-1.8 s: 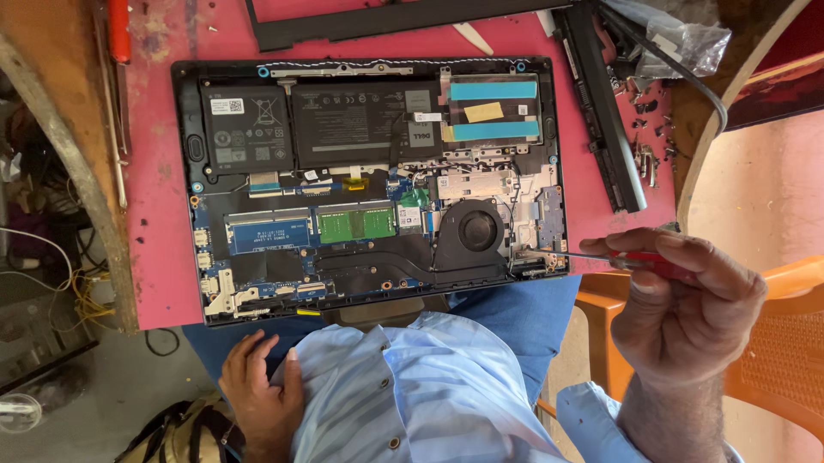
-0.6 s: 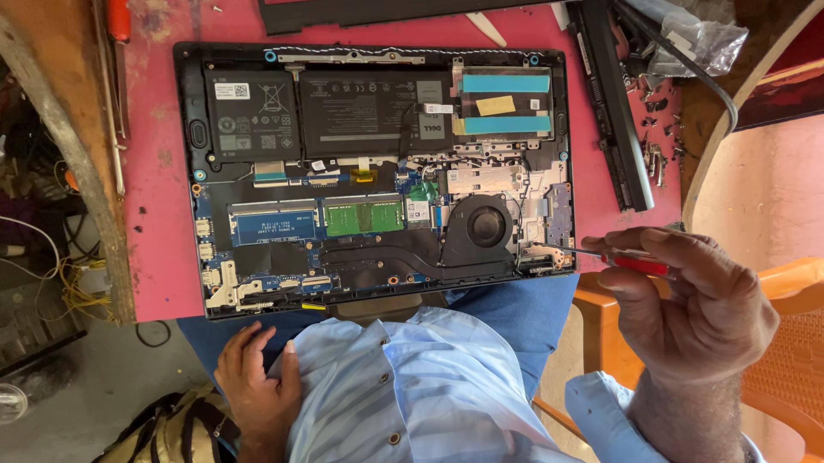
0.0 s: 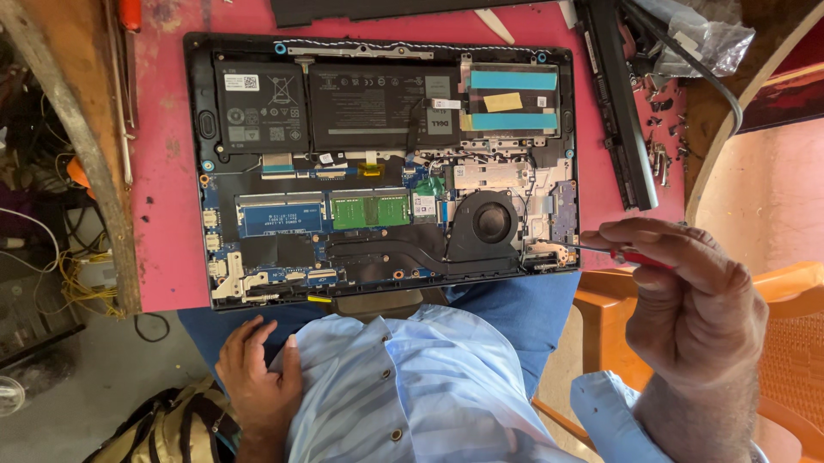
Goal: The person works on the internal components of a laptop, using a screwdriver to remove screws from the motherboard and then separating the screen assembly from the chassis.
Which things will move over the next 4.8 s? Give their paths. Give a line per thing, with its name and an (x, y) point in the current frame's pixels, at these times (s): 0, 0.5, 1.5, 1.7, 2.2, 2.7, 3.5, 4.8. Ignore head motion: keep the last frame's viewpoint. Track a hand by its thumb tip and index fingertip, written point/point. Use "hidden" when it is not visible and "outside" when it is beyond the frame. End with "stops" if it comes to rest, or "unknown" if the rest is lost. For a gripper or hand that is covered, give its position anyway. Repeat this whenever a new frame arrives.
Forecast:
small red-handled screwdriver: (615, 253) (615, 254) (631, 260) (619, 255) (621, 241) (587, 233) (622, 244) (622, 174)
left hand: (292, 341)/(272, 323) (293, 340)/(272, 322) (290, 338)/(268, 320) (291, 338)/(269, 320) (292, 336)/(271, 320) (291, 335)/(271, 318) (290, 340)/(276, 328) (546, 229)/(545, 204)
right hand: (646, 256)/(659, 236) (626, 261)/(663, 236) (653, 255)/(648, 234) (631, 266)/(634, 230) (627, 239)/(623, 215) (630, 246)/(605, 232) (630, 260)/(634, 216) (632, 176)/(624, 142)

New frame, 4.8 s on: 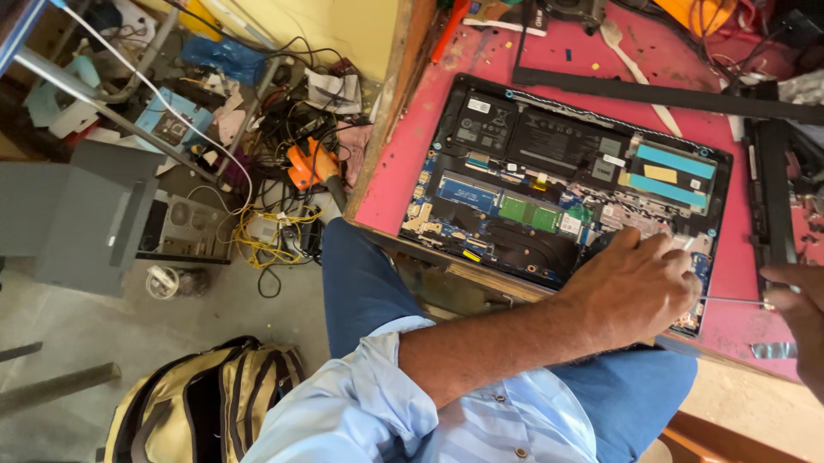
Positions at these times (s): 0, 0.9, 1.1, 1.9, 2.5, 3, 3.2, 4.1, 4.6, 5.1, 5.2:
small red-handled screwdriver: (753, 302) (744, 295) (763, 297) outside outside (816, 418) (816, 427) outside (780, 316) (732, 293) (727, 289)
left hand: (671, 301)/(674, 280) (647, 287)/(651, 271) (648, 285)/(652, 269) (650, 286)/(653, 267) (635, 289)/(620, 280) (630, 287)/(617, 279) (642, 282)/(626, 276) (652, 308)/(646, 292) (616, 351)/(624, 313) (610, 353)/(616, 315) (610, 353)/(616, 315)
right hand: (766, 307)/(763, 273) (756, 316)/(763, 270) (754, 322)/(775, 275) outside outside outside outside outside (819, 331)/outside (775, 311)/(779, 293) (762, 307)/(769, 289)

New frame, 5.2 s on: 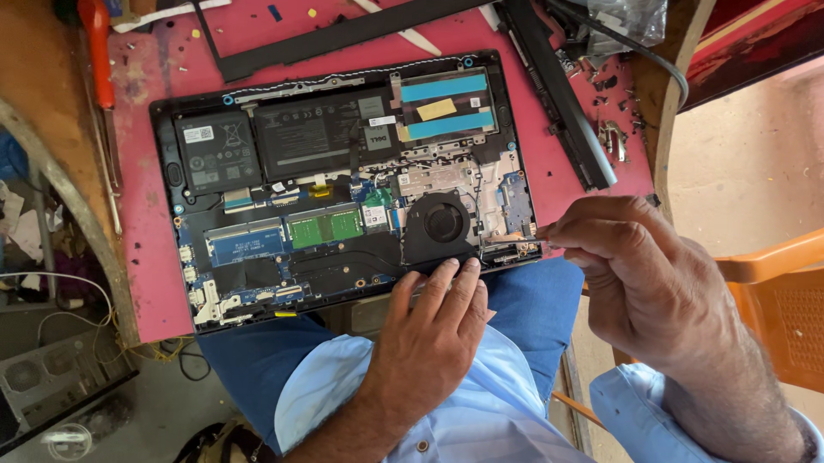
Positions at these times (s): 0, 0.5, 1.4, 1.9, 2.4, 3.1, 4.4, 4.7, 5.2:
small red-handled screwdriver: (536, 239) (533, 236) hidden hidden hidden hidden (534, 264) (709, 277) (558, 275)
left hand: (489, 321)/(478, 283) (484, 317)/(478, 285) (477, 318)/(475, 288) (491, 298)/(486, 267) (491, 255)/(493, 243) (498, 255)/(489, 237) (496, 259)/(485, 239) (491, 253)/(484, 244) (484, 254)/(469, 236)
right hand: (573, 240)/(564, 228) (583, 241)/(564, 224) (543, 258)/(513, 222) (547, 293)/(510, 229) (552, 257)/(526, 218) (557, 279)/(538, 241) (557, 269)/(541, 249) (666, 255)/(686, 250) (550, 293)/(519, 254)

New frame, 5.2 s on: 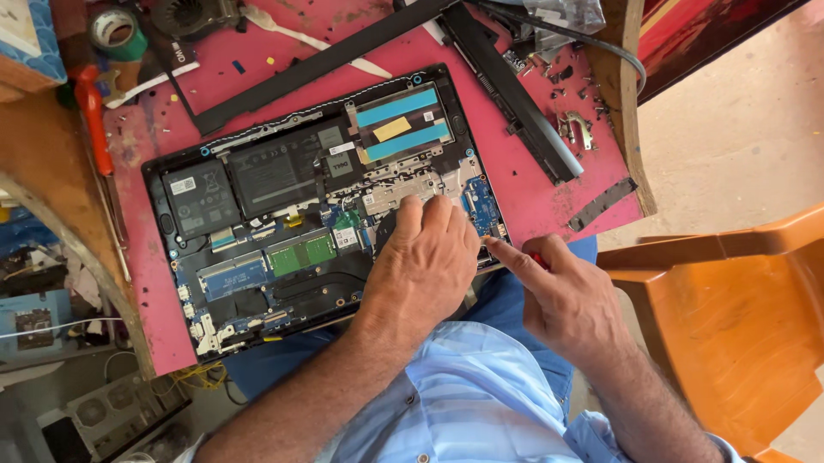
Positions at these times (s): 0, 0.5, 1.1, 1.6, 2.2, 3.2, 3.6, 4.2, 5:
small red-handled screwdriver: (536, 258) (538, 257) (565, 263) (552, 264) (578, 295) (512, 338) stops
left hand: (458, 246)/(443, 230) (455, 243)/(444, 233) (451, 248)/(441, 235) (450, 241)/(444, 234) (448, 250)/(448, 241) (457, 256)/(447, 258) (458, 258)/(446, 260) (476, 215)/(463, 222) (382, 235)/(375, 226)
right hand: (532, 278)/(492, 242) (537, 283)/(495, 243) (547, 274)/(522, 250) (545, 284)/(510, 252) (570, 314)/(538, 290) (505, 359)/(494, 343) (504, 357)/(493, 341) (509, 359)/(497, 339) (512, 361)/(495, 331)

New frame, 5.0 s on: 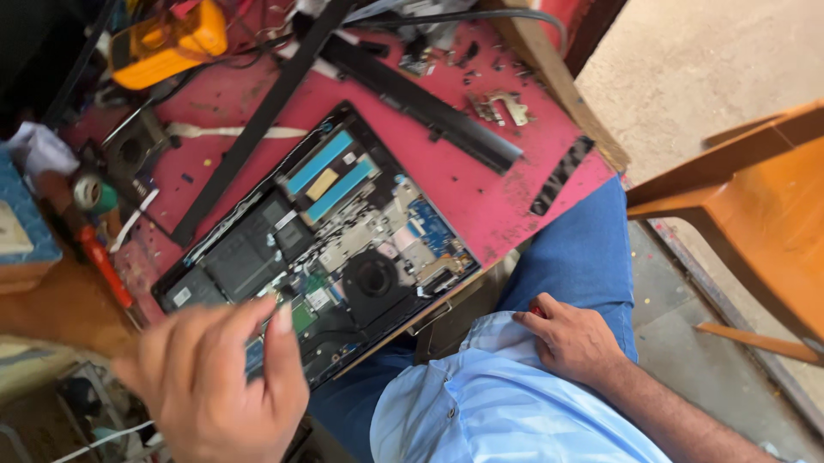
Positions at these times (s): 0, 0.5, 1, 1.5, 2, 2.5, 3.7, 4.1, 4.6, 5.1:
small red-handled screwdriver: (536, 310) hidden hidden hidden (565, 308) (332, 452) (189, 377) (177, 371) (145, 388) (145, 388)
left hand: (280, 302)/(267, 298) (290, 436)/(273, 444) (273, 417)/(211, 429) (283, 410)/(229, 414) (279, 429)/(219, 444) outside (215, 390)/(210, 396) (203, 400)/(198, 411) (251, 451)/(189, 439) (270, 428)/(211, 401)
right hand: (542, 339)/(514, 314) (544, 295)/(511, 265) (551, 304)/(521, 278) (554, 314)/(524, 286) (588, 313)/(544, 282) (379, 430)/(347, 401) (578, 265)/(576, 246) (442, 308)/(407, 265) (462, 289)/(410, 248) (504, 264)/(461, 222)

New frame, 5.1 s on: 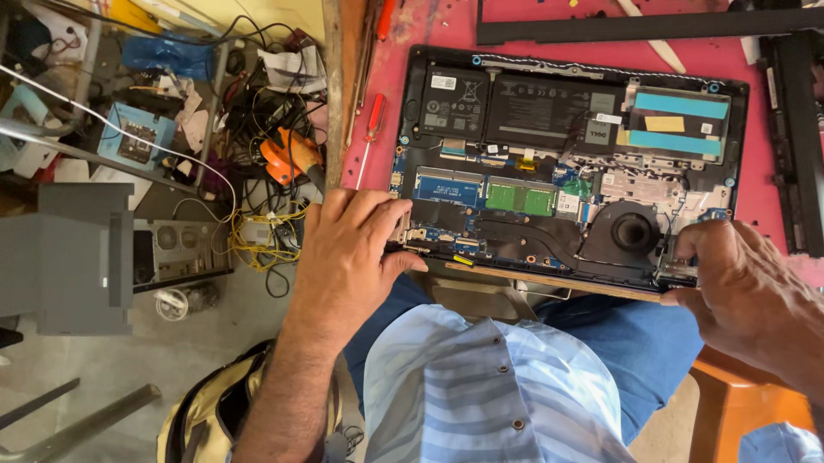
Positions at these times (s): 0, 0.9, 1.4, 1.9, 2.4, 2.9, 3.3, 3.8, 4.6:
opened Dell laptop: (566, 171) (572, 168) (574, 167) (574, 166) (567, 164) (569, 163) (560, 165) (560, 189) (565, 174)
left hand: (427, 267)/(406, 202) (426, 266)/(404, 203) (421, 269)/(400, 191) (423, 264)/(401, 199) (420, 252)/(411, 234) (403, 249)/(407, 219) (386, 258)/(402, 249) (399, 209)/(375, 182) (421, 147)/(404, 178)
right hand: (668, 301)/(691, 248) (673, 294)/(698, 254) (680, 298)/(702, 274) (678, 299)/(693, 255) (669, 287)/(693, 268) (678, 291)/(698, 288) (677, 295)/(682, 310) (759, 263)/(769, 239) (734, 204)/(732, 213)

